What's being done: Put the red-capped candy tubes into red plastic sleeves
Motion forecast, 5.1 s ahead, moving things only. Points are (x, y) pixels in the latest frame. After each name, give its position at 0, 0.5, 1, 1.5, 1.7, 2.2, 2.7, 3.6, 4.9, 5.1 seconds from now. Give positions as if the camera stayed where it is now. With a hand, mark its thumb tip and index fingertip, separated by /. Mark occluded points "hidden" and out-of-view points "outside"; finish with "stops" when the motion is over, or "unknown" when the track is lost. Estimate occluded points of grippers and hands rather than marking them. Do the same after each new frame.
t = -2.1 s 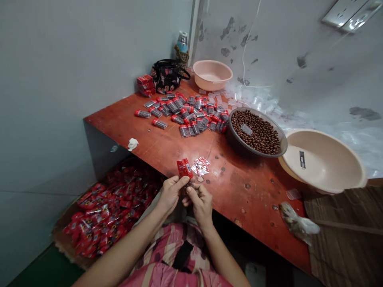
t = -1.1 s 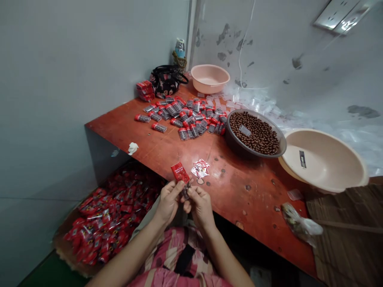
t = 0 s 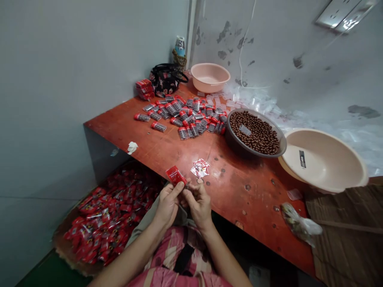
red plastic sleeve: (176, 177) (179, 177) (178, 181) (184, 177) (190, 176) (181, 176) (179, 179) (177, 182) hidden hidden
red-capped candy tube: (180, 184) (182, 184) (181, 185) (185, 186) (188, 185) (183, 183) (182, 185) hidden hidden hidden
left hand: (183, 182)/(188, 181) (184, 190)/(191, 185) (186, 191)/(187, 200) (181, 181)/(181, 178) (178, 180)/(184, 182) (184, 186)/(185, 191) (184, 187)/(188, 187) (188, 186)/(192, 185) (203, 175)/(204, 164) (201, 172)/(204, 166)
right hand: (186, 192)/(188, 191) (189, 190)/(191, 190) (191, 189)/(192, 191) (184, 195)/(182, 194) (186, 193)/(182, 192) (187, 191)/(183, 194) (190, 190)/(184, 195) (185, 196)/(179, 194) (207, 185)/(202, 187) (214, 181)/(210, 182)

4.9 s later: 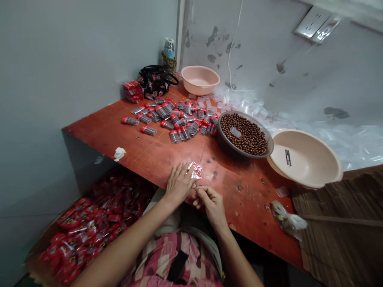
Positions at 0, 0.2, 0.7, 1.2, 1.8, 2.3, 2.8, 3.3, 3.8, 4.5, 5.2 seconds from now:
red plastic sleeve: (194, 170) (195, 168) (189, 168) (180, 165) (170, 160) (180, 161) (191, 162) (194, 167) (163, 178) hidden hidden
red-capped candy tube: hidden hidden hidden (184, 132) (184, 172) (188, 174) (195, 180) (197, 178) (168, 181) hidden hidden
left hand: (195, 180)/(196, 168) (194, 176)/(197, 169) (189, 171)/(189, 165) unknown
right hand: (200, 190)/(195, 192) (207, 185)/(203, 187) (193, 165)/(195, 158) (182, 134)/(188, 134) (188, 179)/(184, 176) (193, 181)/(189, 179) (201, 181)/(195, 182) (203, 182)/(203, 178) (177, 187)/(180, 184) (205, 180)/(203, 184) unknown

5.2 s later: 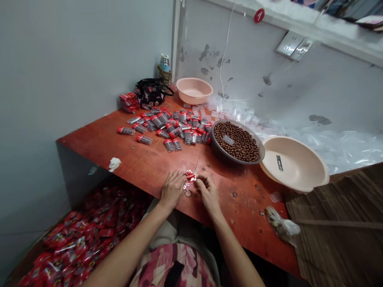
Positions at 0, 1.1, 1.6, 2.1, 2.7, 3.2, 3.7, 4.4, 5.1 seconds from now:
red plastic sleeve: (190, 177) (168, 171) (172, 169) (183, 171) (185, 171) (183, 170) (181, 173) (179, 178) hidden
red-capped candy tube: hidden (194, 140) (183, 185) (189, 184) (190, 184) (188, 185) (187, 185) (182, 185) hidden
left hand: (185, 181)/(190, 175) (170, 170)/(170, 173) (173, 168)/(173, 169) (185, 174)/(186, 178) (189, 179)/(190, 182) (187, 178)/(188, 181) (185, 181)/(186, 186) (186, 188)/(187, 192) (187, 184)/(188, 175)

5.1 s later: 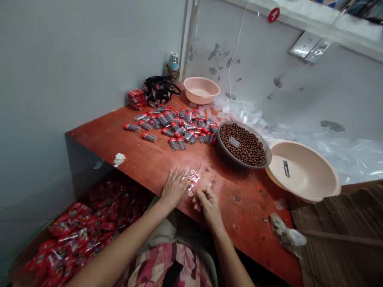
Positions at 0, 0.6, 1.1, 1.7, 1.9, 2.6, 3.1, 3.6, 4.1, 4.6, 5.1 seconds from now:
red plastic sleeve: (191, 178) (194, 178) (177, 182) (158, 178) (153, 174) (170, 169) (177, 169) (173, 169) (145, 180) hidden hidden
red-capped candy tube: (181, 143) (181, 143) (181, 143) (179, 142) (182, 146) (177, 182) (181, 183) (177, 181) (150, 185) hidden hidden
left hand: (189, 184)/(191, 175) (190, 183)/(193, 174) (176, 184)/(175, 192) (158, 174)/(158, 178) (152, 172)/(153, 173) (170, 172)/(172, 173) (180, 178)/(181, 180) (177, 175)/(178, 179) (148, 189)/(155, 187) (188, 182)/(191, 174) (188, 190)/(195, 184)
right hand: (198, 190)/(196, 195) (197, 177)/(200, 171) (178, 182)/(179, 176) (178, 143)/(182, 144) (180, 151)/(181, 152) (177, 191)/(177, 191) (181, 189)/(181, 191) (182, 188)/(183, 182) (174, 189)/(180, 184) (202, 184)/(201, 188) (193, 177)/(193, 175)

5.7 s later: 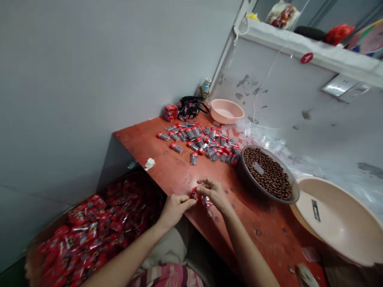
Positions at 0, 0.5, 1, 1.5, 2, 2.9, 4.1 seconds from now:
red plastic sleeve: (194, 194) (175, 182) (181, 179) (192, 182) (195, 181) (196, 187) hidden
red-capped candy tube: (193, 159) (194, 160) (191, 194) (200, 196) (200, 196) (201, 198) hidden
left hand: (195, 201)/(190, 212) (177, 183)/(177, 184) (182, 183)/(183, 182) (197, 187)/(197, 188) (198, 189)/(200, 192) (201, 195)/(203, 198) (137, 226)/(135, 216)
right hand: (198, 185)/(198, 182) (193, 163)/(196, 167) (192, 205)/(192, 204) (200, 205)/(200, 204) (199, 204)/(199, 206) (202, 203)/(202, 200) (170, 204)/(165, 184)

